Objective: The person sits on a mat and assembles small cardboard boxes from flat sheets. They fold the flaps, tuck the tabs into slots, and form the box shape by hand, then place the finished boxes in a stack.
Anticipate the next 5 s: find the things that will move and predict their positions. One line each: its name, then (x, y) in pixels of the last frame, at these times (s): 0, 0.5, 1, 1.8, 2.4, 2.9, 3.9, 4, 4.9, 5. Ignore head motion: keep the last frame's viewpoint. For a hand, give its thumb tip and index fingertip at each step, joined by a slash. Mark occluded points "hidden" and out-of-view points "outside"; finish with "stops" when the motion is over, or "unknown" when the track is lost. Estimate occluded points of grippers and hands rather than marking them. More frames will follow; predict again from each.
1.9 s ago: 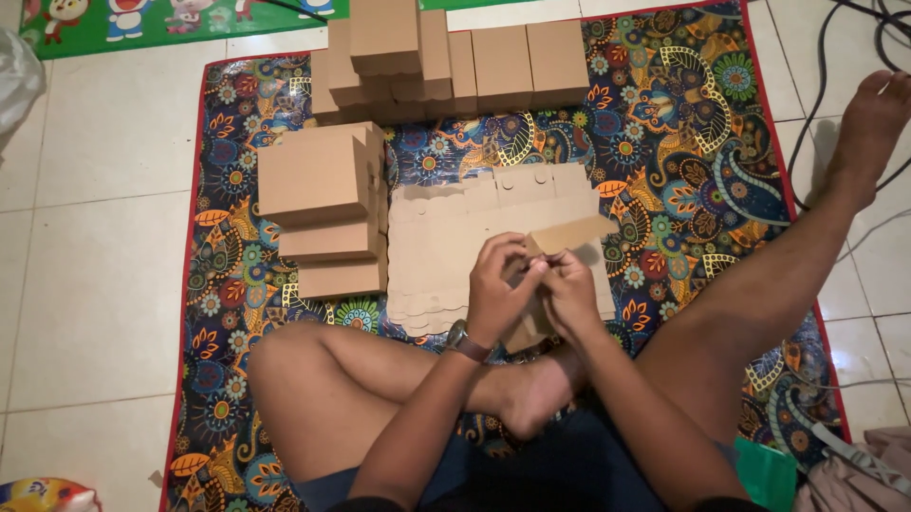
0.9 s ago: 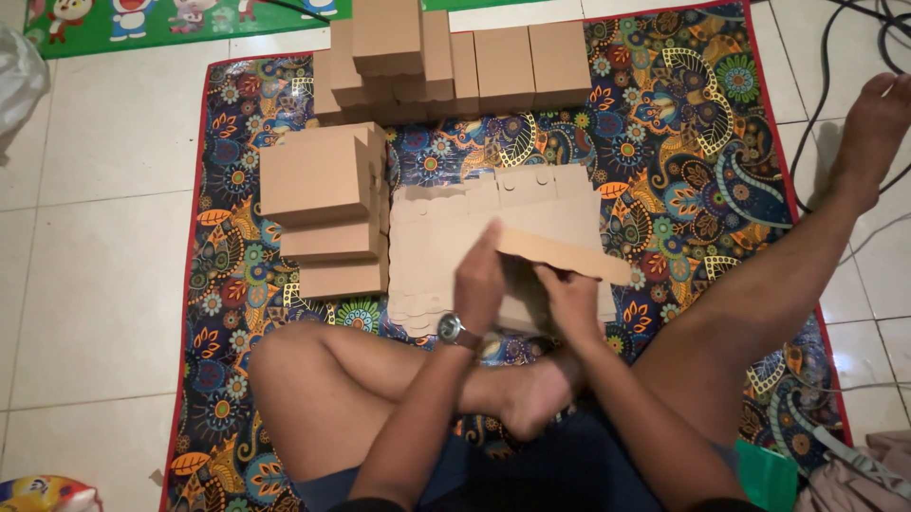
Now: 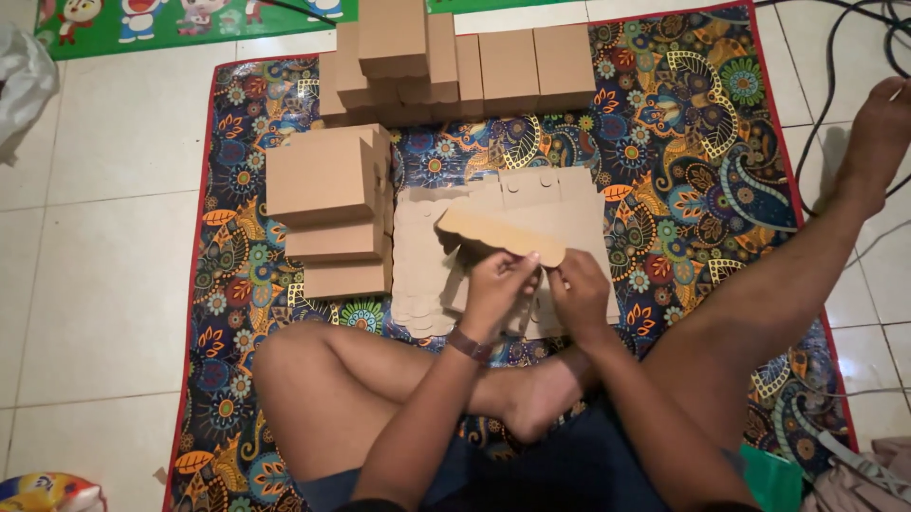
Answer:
left hand: (538, 259)/(530, 265) (535, 263)/(524, 259) (537, 266)/(539, 253) (552, 267)/(537, 245) (575, 285)/(545, 256) (462, 224)/(436, 191) (451, 267)/(459, 248) (453, 260)/(456, 240) (448, 268)/(444, 239) (445, 270)/(443, 240)
right hand: (550, 259)/(549, 258) (553, 258)/(553, 254) (551, 257)/(552, 256) (550, 262)/(550, 256) (543, 265)/(553, 257) (550, 249)/(560, 202) (540, 273)/(531, 260) (538, 277)/(525, 261) (519, 289)/(512, 262) (517, 290)/(512, 263)

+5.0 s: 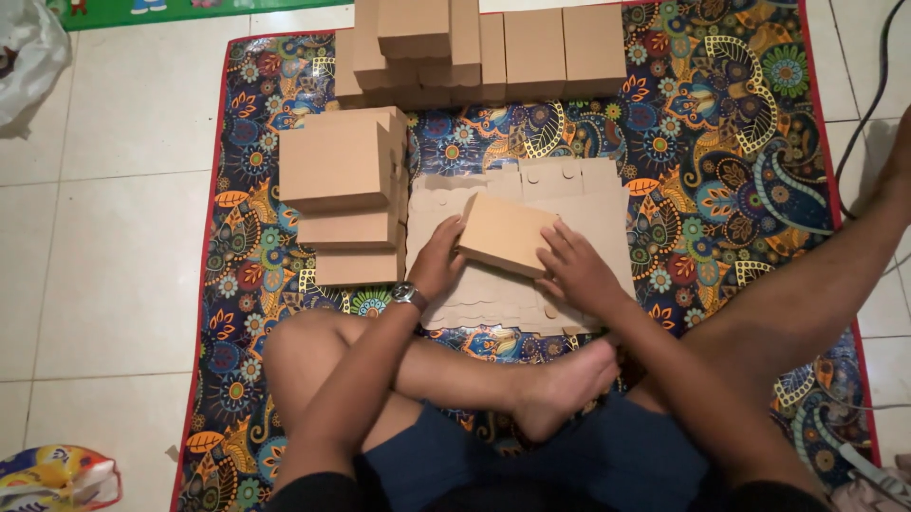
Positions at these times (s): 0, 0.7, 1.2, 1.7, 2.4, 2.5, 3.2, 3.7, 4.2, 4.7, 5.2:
small brown cardboard box: (507, 235) (512, 235) (515, 236) (509, 242) (502, 237) (502, 235) (557, 112) (528, 31) outside (669, 40) (668, 39)
left hand: (464, 254)/(464, 223) (469, 258)/(482, 229) (478, 272)/(482, 226) (522, 297)/(495, 225) (521, 278)/(487, 225) (521, 276)/(485, 227) (497, 253)/(486, 223) (500, 253)/(495, 227) stops
right hand: (538, 278)/(534, 250) (537, 285)/(526, 259) (544, 271)/(528, 254) (541, 265)/(558, 227) (544, 254)/(546, 248) (534, 263)/(537, 257) (553, 159)/(568, 128) (515, 67)/(504, 36) (662, 31)/outside (640, 78)/(643, 48) (633, 78)/(639, 46)

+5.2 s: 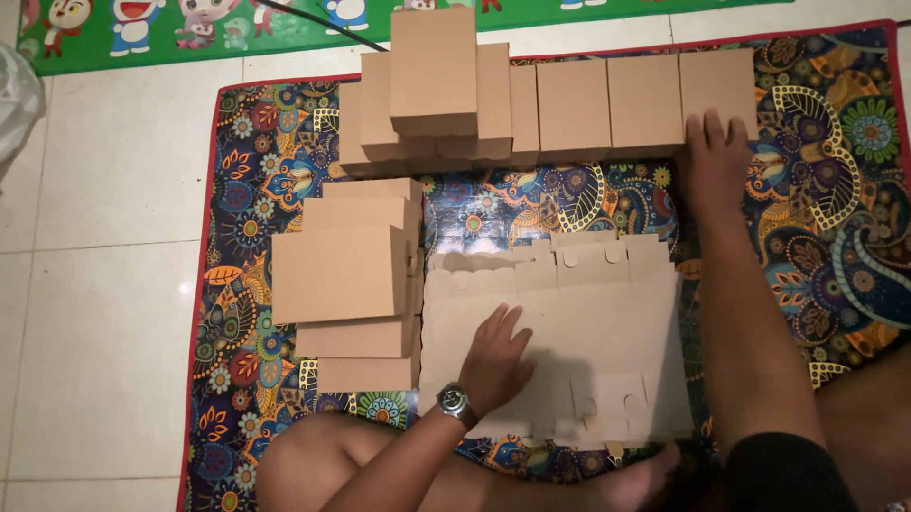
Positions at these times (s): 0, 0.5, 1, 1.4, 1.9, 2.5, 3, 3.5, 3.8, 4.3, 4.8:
flat die-cut cardboard sheet: (552, 341) (552, 341) (552, 355) (544, 404) (615, 430) (544, 348) (545, 368) (543, 357) (544, 358) (543, 351) (537, 355)
left hand: (528, 362)/(529, 334) (526, 406)/(555, 361) (526, 417)/(544, 371) outside/(600, 505) (499, 400)/(509, 372) (482, 374)/(474, 350) (519, 394)/(512, 368) (509, 404)/(514, 371) (514, 402)/(512, 362) (522, 399)/(516, 360) (522, 409)/(514, 365)
right hand: (680, 148)/(691, 117) (596, 286)/(605, 269) (581, 416)/(574, 397) (627, 342)/(612, 351) (539, 369)/(537, 358) (612, 396)/(622, 371) (571, 408)/(578, 380) (563, 408)/(554, 387) (518, 345)/(531, 327) (517, 335)/(519, 333) (524, 337)/(545, 324)

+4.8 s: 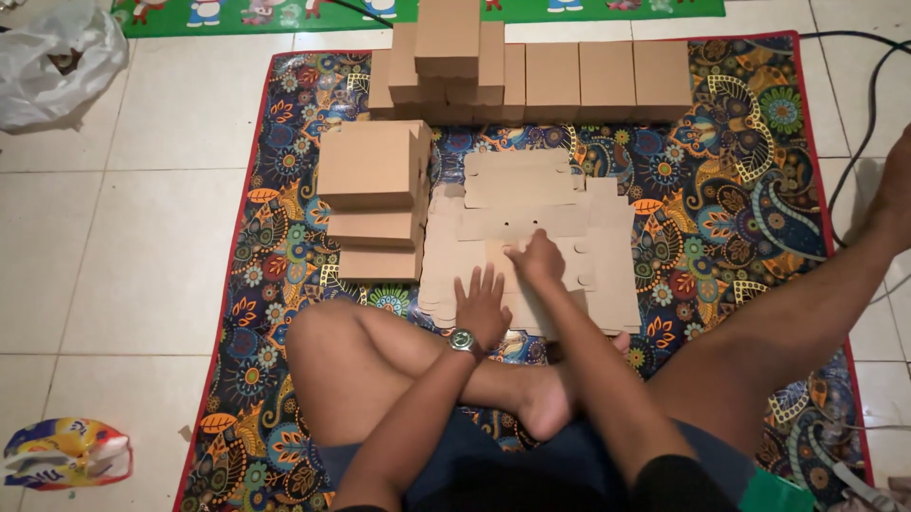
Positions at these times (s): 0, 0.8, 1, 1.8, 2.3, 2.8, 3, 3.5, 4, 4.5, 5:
flat die-cut cardboard sheet: (521, 236) (518, 237) (520, 237) (514, 235) (515, 234) (514, 234) (513, 232) (515, 238) (513, 245) (518, 281) (518, 281)
left hand: (505, 309)/(500, 276) (504, 310)/(512, 279) (505, 310)/(513, 275) (524, 310)/(525, 286) (531, 311)/(527, 287) (527, 312)/(523, 286) (526, 313)/(522, 286) (477, 283)/(466, 265) (492, 281)/(490, 273) (470, 302)/(453, 301) (488, 285)/(483, 269)
right hand: (511, 253)/(528, 246) (575, 278)/(585, 267) (551, 284)/(554, 277) (536, 266)/(546, 253) (549, 310)/(557, 286) (552, 322)/(552, 316) (556, 336)/(556, 339) (544, 296)/(554, 291) (546, 295)/(558, 292) (567, 315)/(572, 312) (552, 292)/(550, 274)

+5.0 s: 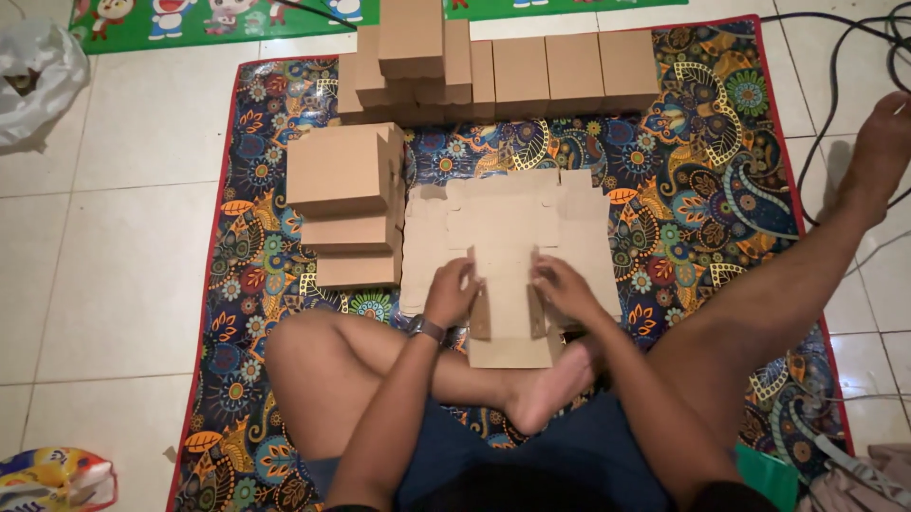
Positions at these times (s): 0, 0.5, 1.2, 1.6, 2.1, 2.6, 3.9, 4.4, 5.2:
flat die-cut cardboard sheet: (505, 276) (505, 275) (519, 314) (520, 309) (518, 311) (522, 315) (522, 308) (516, 236) (509, 245)
left hand: (475, 282)/(469, 266) (473, 291)/(481, 278) (461, 278)/(449, 264) (490, 273)/(492, 265) (487, 256)/(475, 255) (487, 255)/(464, 222) (477, 250)/(471, 207) (505, 312)/(507, 292) (486, 291)/(493, 279)
right hand: (540, 285)/(537, 267) (532, 266)/(538, 273) (573, 276)/(576, 257) (544, 275)/(531, 268) (541, 259)/(548, 236) (538, 257)/(551, 220) (556, 252)/(554, 220) (544, 278)/(542, 257) (545, 290)/(537, 279)

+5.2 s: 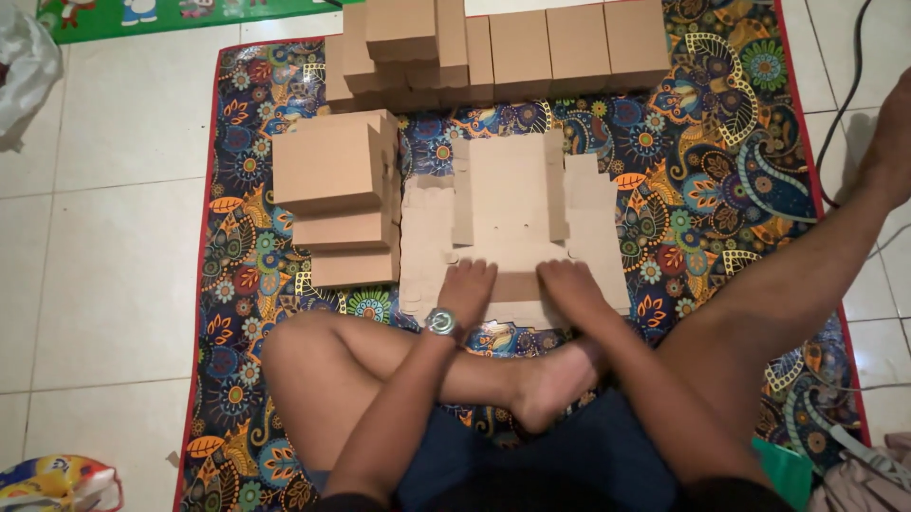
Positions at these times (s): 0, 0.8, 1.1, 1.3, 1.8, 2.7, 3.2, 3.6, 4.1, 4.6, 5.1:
flat die-cut cardboard sheet: (510, 239) (510, 239) (510, 237) (514, 254) (514, 249) (520, 254) (513, 256) (517, 253) (519, 255) (518, 259) (527, 262)
left hand: (486, 287)/(493, 274) (501, 304)/(499, 270) (507, 291)/(499, 276) (507, 298)/(499, 271) (480, 263)/(475, 220) (455, 218)/(443, 209) (472, 232)/(439, 211) (479, 226)/(473, 204) (476, 243)/(482, 226) (484, 265)/(486, 266) (489, 279)/(494, 266)
right hand: (547, 285)/(539, 274) (520, 297)/(533, 250) (534, 294)/(528, 264) (556, 279)/(544, 276) (560, 253)/(546, 230) (548, 307)/(544, 290) (562, 234)/(562, 227) (580, 217)/(579, 194) (565, 232)/(566, 204) (554, 260)/(550, 253) (470, 245)/(474, 241)

